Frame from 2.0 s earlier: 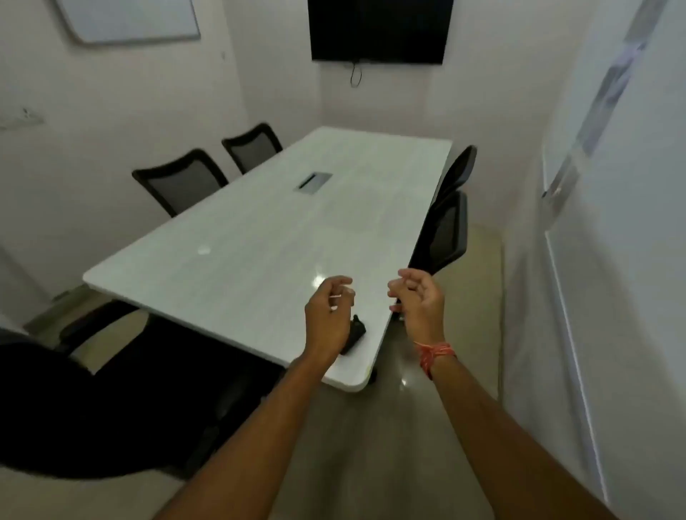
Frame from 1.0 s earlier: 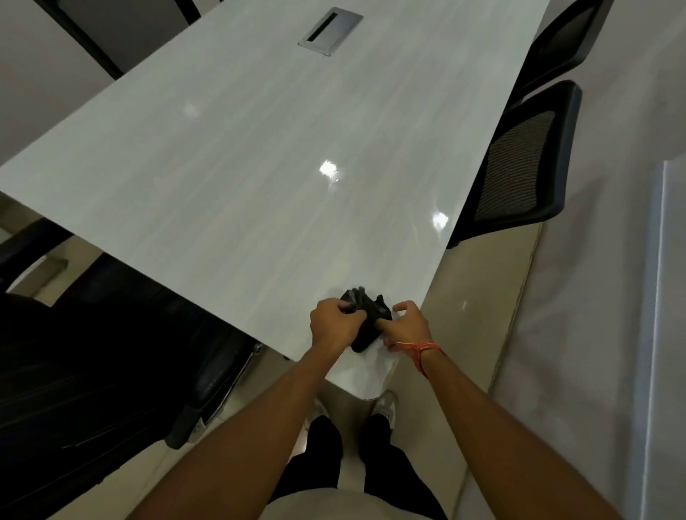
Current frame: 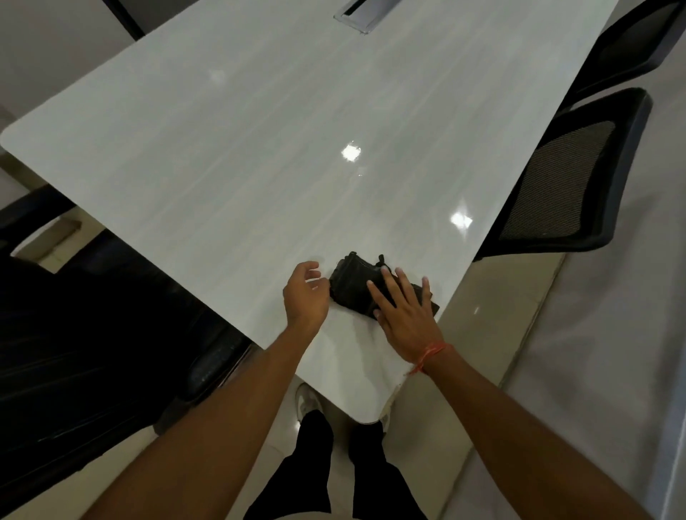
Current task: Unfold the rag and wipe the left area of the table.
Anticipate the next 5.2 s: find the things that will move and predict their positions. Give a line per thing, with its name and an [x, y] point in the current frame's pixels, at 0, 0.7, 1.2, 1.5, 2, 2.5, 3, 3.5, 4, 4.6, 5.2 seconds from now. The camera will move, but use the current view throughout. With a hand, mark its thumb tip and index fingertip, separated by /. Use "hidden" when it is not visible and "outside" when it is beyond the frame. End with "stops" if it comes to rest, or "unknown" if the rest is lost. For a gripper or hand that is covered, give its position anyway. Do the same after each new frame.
dark rag: [377, 289] [386, 235] [420, 265] [334, 308] [391, 230] [429, 203] [351, 256] [341, 135] [324, 144] [255, 184] [354, 205]
left hand: [320, 280]/[318, 266] [309, 250]/[306, 238] [311, 251]/[311, 239] [283, 257]/[284, 244] [294, 278]/[290, 264] [298, 257]/[294, 244] [269, 226]/[265, 216] [292, 214]/[283, 207] [221, 251]/[212, 246] [171, 280]/[159, 272] [267, 263]/[248, 255]
right hand: [378, 312]/[372, 284] [368, 239]/[378, 217] [414, 278]/[419, 254] [313, 325]/[309, 293] [372, 238]/[372, 217] [414, 212]/[412, 194] [347, 277]/[327, 256] [328, 142]/[323, 129] [308, 155]/[306, 140] [245, 197]/[239, 180] [347, 221]/[335, 206]

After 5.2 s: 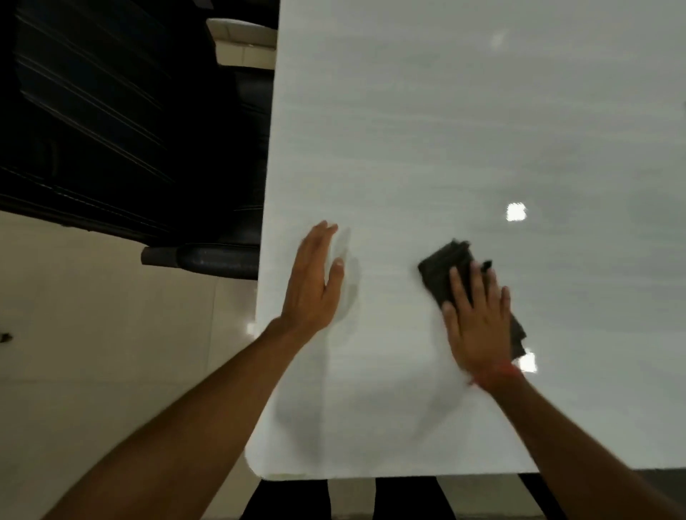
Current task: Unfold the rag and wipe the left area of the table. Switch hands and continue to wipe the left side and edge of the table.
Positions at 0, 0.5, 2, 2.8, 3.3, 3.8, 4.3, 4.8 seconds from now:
dark rag: [469, 301] [532, 393] [639, 263] [464, 276] [306, 241] [317, 215] [304, 239] [290, 256]
left hand: [338, 256]/[334, 228] [444, 324]/[437, 292] [480, 230]/[477, 205] [349, 262]/[343, 232] [263, 266]/[255, 235] [334, 200]/[313, 173] [324, 232]/[321, 197] [314, 255]/[314, 219]
right hand: [446, 301]/[452, 272] [509, 405]/[506, 365] [619, 249]/[621, 234] [441, 286]/[434, 254] [279, 249]/[279, 215] [394, 199]/[398, 178] stops

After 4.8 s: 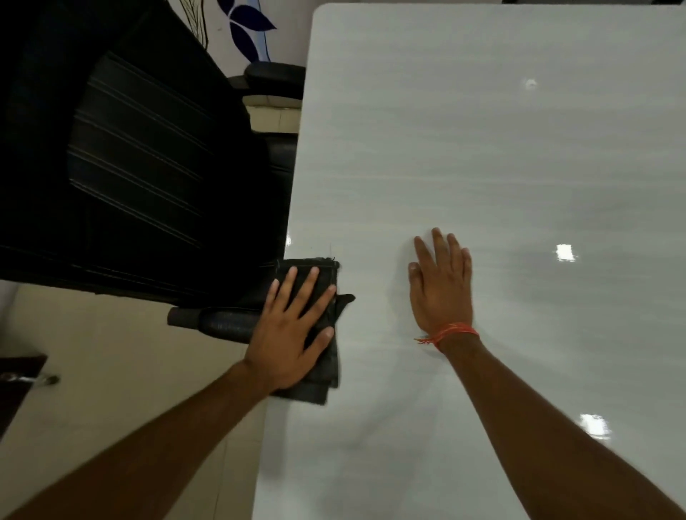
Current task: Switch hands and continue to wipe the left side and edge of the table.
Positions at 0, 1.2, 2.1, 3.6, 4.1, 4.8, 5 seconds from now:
dark rag: [303, 329] outside outside [615, 509] [372, 500] [349, 409] [383, 420]
left hand: [330, 328]/[330, 288] outside/[313, 473] outside/[527, 498] [384, 427]/[379, 389] [284, 356]/[279, 324] [280, 353]/[273, 317] [396, 390]/[383, 349]
right hand: [419, 264]/[420, 243] [445, 391]/[436, 357] outside [586, 482]/[597, 427] [344, 499]/[347, 435] [323, 402]/[324, 354] [483, 368]/[490, 334]

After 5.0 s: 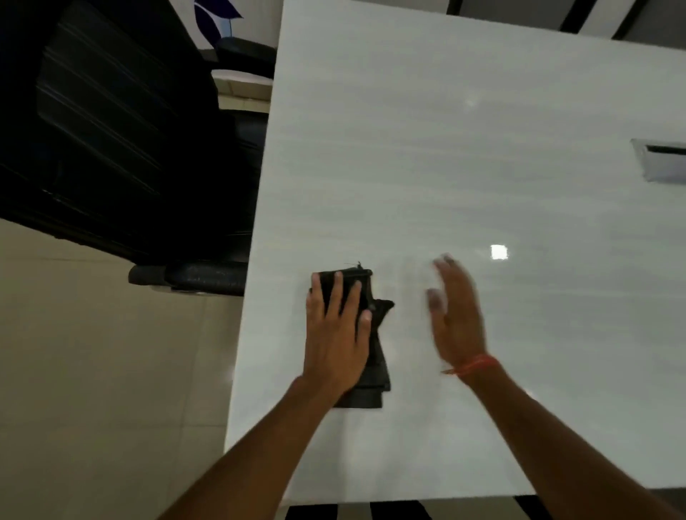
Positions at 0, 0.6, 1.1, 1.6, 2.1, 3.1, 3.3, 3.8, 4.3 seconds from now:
dark rag: [349, 337] [469, 256] [392, 224] [385, 307] [486, 312] [277, 228] [371, 184] [318, 238] [425, 309]
left hand: [361, 307]/[349, 280] [487, 251]/[481, 223] [422, 214]/[406, 190] [403, 305]/[403, 272] [504, 314]/[517, 285] [304, 220]/[292, 198] [398, 181]/[387, 160] [346, 233]/[335, 209] [441, 311]/[454, 280]
right hand: [432, 289]/[437, 265] [570, 301]/[577, 278] [560, 301]/[562, 278] [561, 305]/[562, 281] [563, 302]/[563, 280] stops

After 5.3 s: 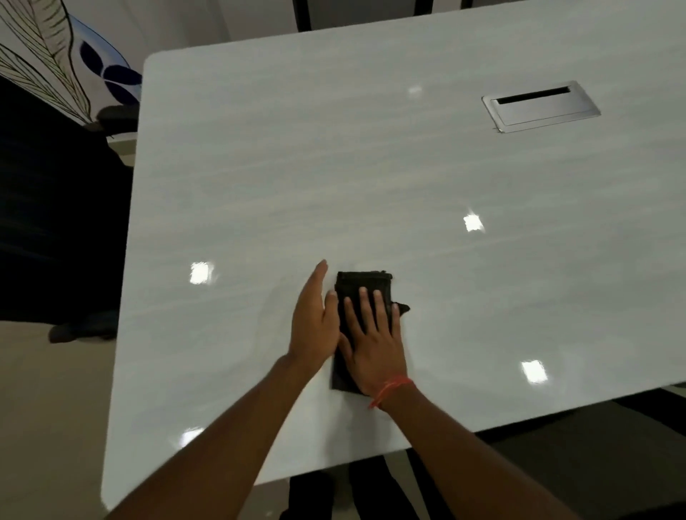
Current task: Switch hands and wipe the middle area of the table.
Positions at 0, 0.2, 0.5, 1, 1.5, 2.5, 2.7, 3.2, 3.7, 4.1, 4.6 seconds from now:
dark rag: [364, 330] [443, 354] [565, 319] [649, 364] [579, 335] [666, 183] [566, 147] [648, 157] outside [654, 276] outside
left hand: [328, 291]/[324, 263] [340, 312]/[334, 287] [353, 325]/[350, 298] [490, 323]/[475, 296] [539, 294]/[519, 272] [563, 174]/[540, 166] [545, 158]/[524, 151] [542, 162]/[522, 155] [582, 212]/[561, 202] [627, 257]/[600, 241] [678, 261]/[638, 245]
right hand: [342, 330]/[351, 299] [422, 356]/[428, 325] [542, 307]/[561, 290] [620, 354]/[621, 329] [571, 347]/[554, 312] [650, 180]/[642, 165] [557, 146]/[548, 133] [633, 156]/[627, 141] outside/[663, 267] [636, 282]/[622, 252] outside

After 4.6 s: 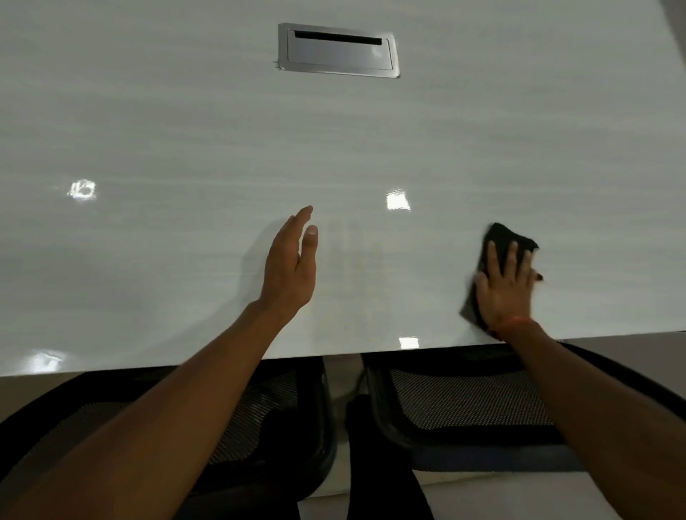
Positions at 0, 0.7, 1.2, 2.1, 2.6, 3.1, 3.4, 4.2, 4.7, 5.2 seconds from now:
dark rag: [501, 280] [580, 236] [531, 258] [500, 133] [516, 221] [555, 276] [645, 240] outside outside outside
left hand: [310, 227]/[310, 209] [453, 208]/[442, 194] [425, 158]/[419, 148] [401, 130]/[398, 120] [445, 157]/[438, 147] [538, 192]/[517, 180] [579, 209]/[556, 197] [669, 221]/[645, 211] outside/[674, 206] [674, 175]/[645, 167]
right hand: [479, 270]/[492, 246] [565, 223]/[567, 208] [514, 255]/[510, 230] [484, 120]/[493, 108] [499, 220]/[499, 195] [547, 283]/[533, 257] [631, 232]/[628, 213] [678, 230]/[674, 211] outside outside/[680, 221]

